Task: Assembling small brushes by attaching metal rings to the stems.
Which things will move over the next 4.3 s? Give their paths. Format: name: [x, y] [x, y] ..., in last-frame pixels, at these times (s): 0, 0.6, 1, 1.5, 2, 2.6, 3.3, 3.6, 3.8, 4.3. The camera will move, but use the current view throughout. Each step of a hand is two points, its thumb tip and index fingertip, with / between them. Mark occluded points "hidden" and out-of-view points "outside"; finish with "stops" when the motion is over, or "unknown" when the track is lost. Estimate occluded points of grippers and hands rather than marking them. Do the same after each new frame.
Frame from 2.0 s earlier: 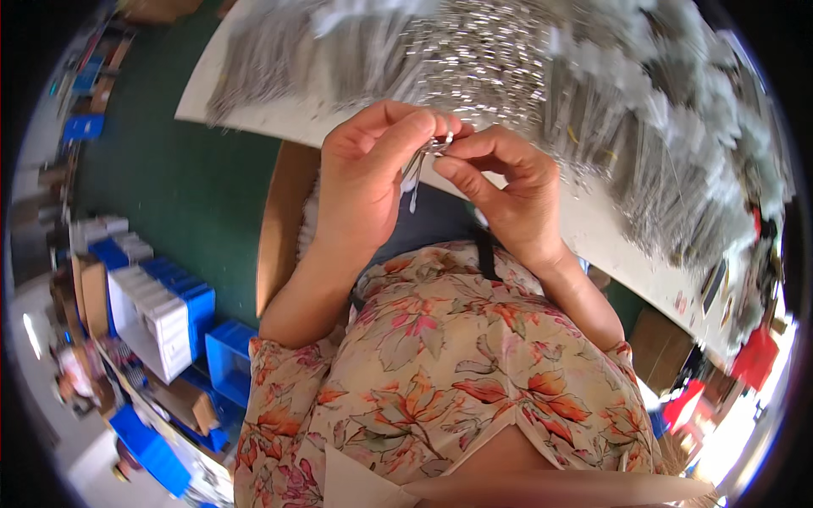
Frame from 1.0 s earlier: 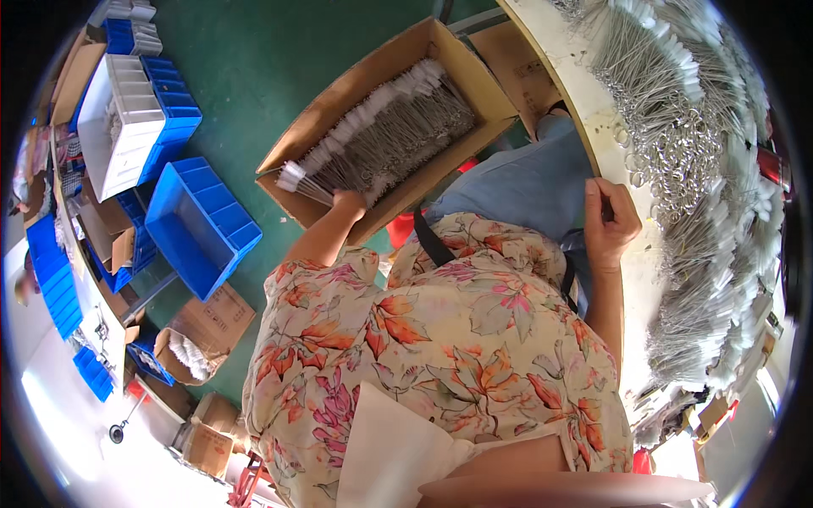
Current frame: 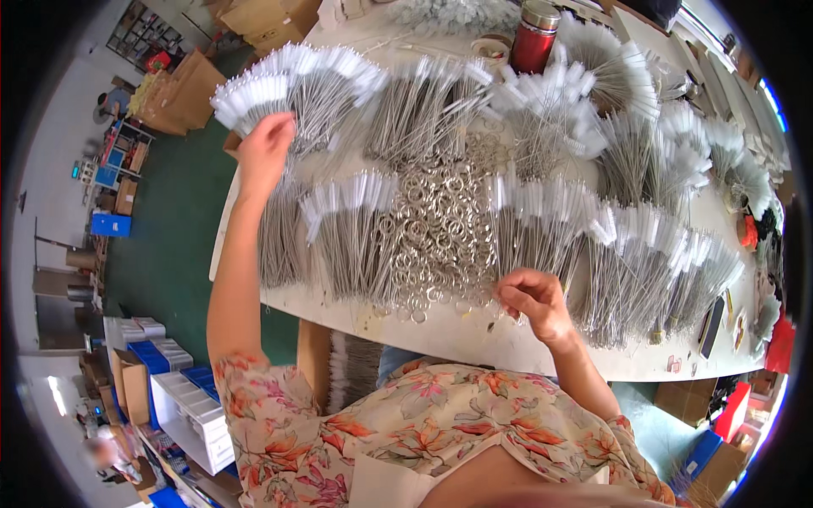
bunch of white-bristled wire brushes: hidden [298, 46] [411, 121] [356, 95] [279, 203] [291, 224] [298, 236] [324, 241] [410, 204] [457, 329]
left hand: [289, 126]/[288, 116] [317, 66]/[315, 68] [407, 140]/[401, 138] [341, 103]/[348, 92] [274, 223]/[295, 223] [285, 248]/[303, 246] [299, 263]/[315, 258] [323, 254]/[338, 248] [431, 215]/[443, 197] [489, 280]/[491, 275]
right hand: [503, 291]/[495, 292] [551, 162]/[549, 160] [562, 108]/[569, 112] [615, 109]/[603, 109] [662, 167]/[670, 165] [703, 137]/[706, 142] [616, 166]/[620, 161] [662, 84]/[652, 96] [581, 123]/[560, 137] [501, 242]/[478, 243]

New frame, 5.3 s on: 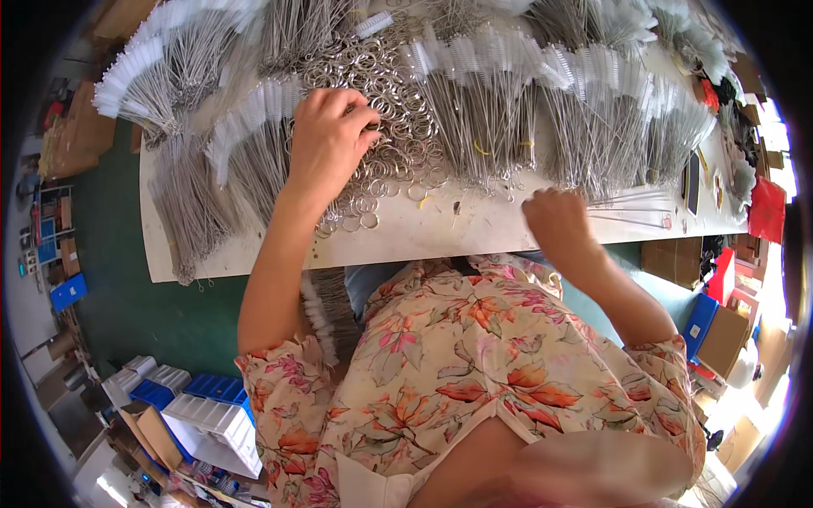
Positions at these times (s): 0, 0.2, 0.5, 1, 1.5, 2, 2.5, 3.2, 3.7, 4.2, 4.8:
bunch of white-bristled wire brushes: [603, 211] [554, 213] [482, 167] [522, 208] [474, 162] [541, 172] [469, 172] [467, 185] [532, 217] [518, 217] [481, 224]
metal ring: hidden hidden hidden [374, 103] [402, 134] [429, 167] [401, 164] [407, 171] [442, 224] [435, 229] [431, 229]
left hand: [379, 135]/[375, 123] [373, 127]/[369, 121] [347, 109]/[350, 107] [378, 118]/[384, 104] [398, 125]/[394, 113] [419, 156]/[434, 142] [396, 178]/[386, 129] [397, 174]/[408, 131] [189, 203]/[187, 196] [202, 172]/[196, 182] [227, 177]/[223, 171]
right hand: [540, 220]/[540, 217] [487, 227]/[486, 222] [424, 162]/[421, 153] [450, 200]/[450, 196] [443, 143]/[439, 144] [454, 203]/[444, 190] [458, 157]/[445, 162] [428, 190]/[423, 182] [464, 224]/[458, 220] [457, 230]/[449, 223] [468, 177]/[461, 164]

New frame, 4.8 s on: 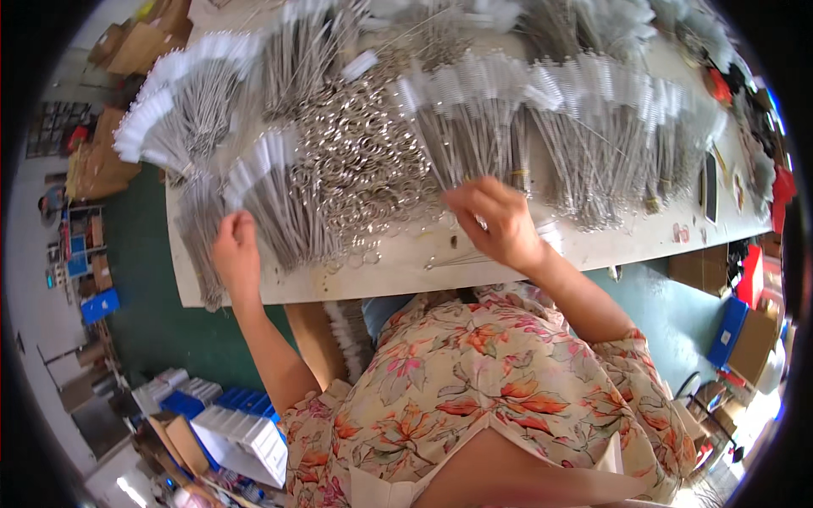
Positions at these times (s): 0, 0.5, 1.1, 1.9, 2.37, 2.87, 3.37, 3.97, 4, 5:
bunch of white-bristled wire brushes: [489, 254] [489, 254] [489, 254] [489, 254] [489, 254] [489, 254] [489, 254] [497, 244] [495, 244] [396, 235]
metal ring: [429, 264] [429, 264] [429, 264] [429, 264] [429, 264] [429, 264] [429, 264] [425, 256] [423, 255] [434, 221]
bunch of thin wire brushes: [236, 207] [224, 181] [243, 153] [281, 135] [527, 105] [505, 206] [514, 223] [634, 274] [624, 268] [477, 241]
left hand: [244, 218]/[241, 212] [245, 204]/[246, 203] [248, 177]/[264, 172] [301, 161]/[317, 154] [522, 131]/[531, 113] [496, 199]/[498, 173] [467, 229]/[459, 187] [418, 257]/[412, 251] [419, 257]/[412, 252] [416, 224]/[419, 183]
right hand: [462, 212]/[451, 202] [470, 117]/[475, 112] [572, 126]/[579, 131] [713, 109]/[713, 110] [546, 116]/[527, 84] [534, 126]/[505, 127] [481, 209]/[470, 221] [606, 255]/[603, 247] [593, 252]/[587, 243] [457, 231]/[436, 220]

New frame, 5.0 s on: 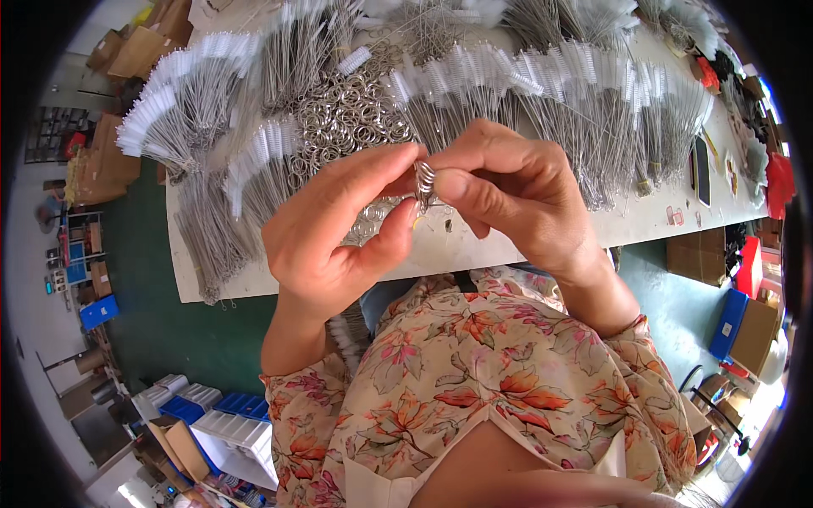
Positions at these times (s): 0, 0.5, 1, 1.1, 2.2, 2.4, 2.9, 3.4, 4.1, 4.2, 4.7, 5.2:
bunch of white-bristled wire brushes: [387, 213] [431, 192] [422, 179] [428, 195] [345, 334] [352, 299] hidden hidden hidden hidden hidden hidden
metal ring: [420, 182] [440, 162] [420, 159] [408, 156] hidden hidden hidden hidden hidden hidden hidden hidden
bunch of thin wire brushes: [464, 197] [477, 198] [451, 186] [444, 202] [337, 343] [343, 309] hidden hidden hidden hidden hidden hidden
bunch of white-bristled wire brushes: hidden hidden hidden hidden hidden hidden hidden hidden [306, 50] [296, 60] [152, 89] [174, 209]
left hand: [404, 188]/[404, 141] [423, 157]/[423, 128] [397, 151]/[397, 145] [379, 144]/[392, 140] [350, 314]/[349, 308] [375, 277]/[374, 275] [333, 302]/[335, 296] [199, 91]/[197, 84] [301, 69]/[295, 71] [296, 79]/[290, 82] [160, 104]/[169, 94] [181, 224]/[198, 215]
right hand: [443, 186]/[423, 181] [462, 171]/[455, 160] [446, 165]/[436, 158] [439, 174]/[429, 167] [371, 268]/[367, 267] [377, 269]/[372, 269] [374, 282]/[370, 284] [460, 209]/[452, 205] [408, 46]/[407, 40] [390, 45]/[396, 38] outside outside

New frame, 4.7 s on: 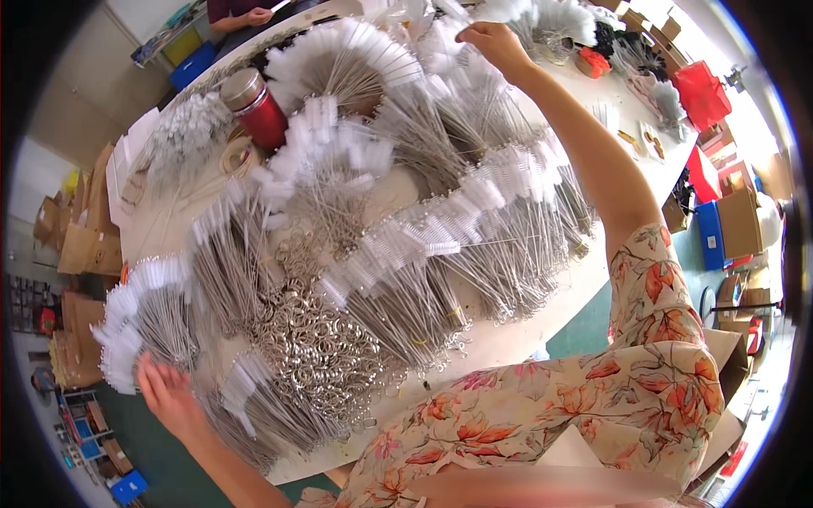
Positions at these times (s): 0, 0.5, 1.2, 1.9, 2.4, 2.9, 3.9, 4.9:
bunch of white-bristled wire brushes: [130, 353] [202, 438] [234, 441] [248, 404] [377, 380] [547, 257] [507, 313] [441, 363]
metal ring: hidden hidden hidden hidden hidden hidden [349, 358] [367, 417]
left hand: [146, 368]/[145, 350] [215, 448]/[222, 435] [245, 456]/[252, 443] [271, 433]/[277, 417] [379, 369]/[367, 367] [431, 390]/[425, 379] [351, 367]/[348, 363] [359, 424]/[356, 413]
right hand: [461, 33]/[452, 34] [437, 55]/[447, 55] [427, 107]/[435, 101] [397, 60]/[377, 86] [403, 336]/[384, 336] [511, 323]/[510, 320] [443, 374]/[441, 369] [394, 435]/[384, 438]

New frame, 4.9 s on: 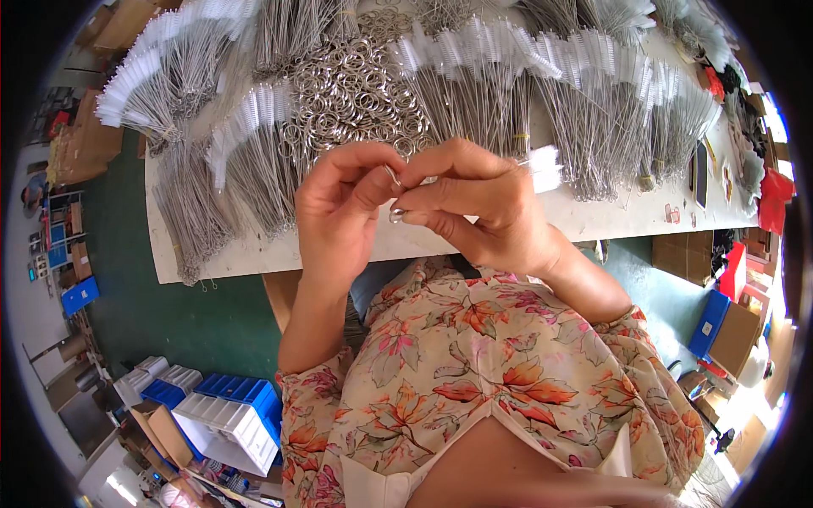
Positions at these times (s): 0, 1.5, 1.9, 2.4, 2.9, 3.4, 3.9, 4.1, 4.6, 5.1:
bunch of white-bristled wire brushes: [495, 184] [450, 194] [523, 221] [501, 202] [501, 202] [477, 209] stops
metal ring: [393, 175] [369, 194] [425, 224] [417, 231] stops
bunch of thin wire brushes: hidden hidden hidden hidden [243, 141] [168, 167] [307, 218] [256, 218] [263, 194] [292, 165]
left hand: [380, 173]/[386, 152] [361, 201]/[356, 161] [229, 194]/[231, 181] [185, 213]/[186, 217] [250, 157]/[243, 161] [190, 169]/[193, 154] [313, 220]/[344, 196] [257, 225]/[294, 193] [269, 200]/[298, 181] [301, 179]/[330, 161]
right hand: [417, 216]/[405, 207] [393, 207]/[392, 204] [440, 228]/[437, 222] [443, 228]/[429, 222] [442, 227]/[427, 221] [458, 81]/[465, 76] [635, 30]/[627, 27] [691, 104]/[692, 105] [690, 120]/[693, 127] [675, 66]/[664, 54]

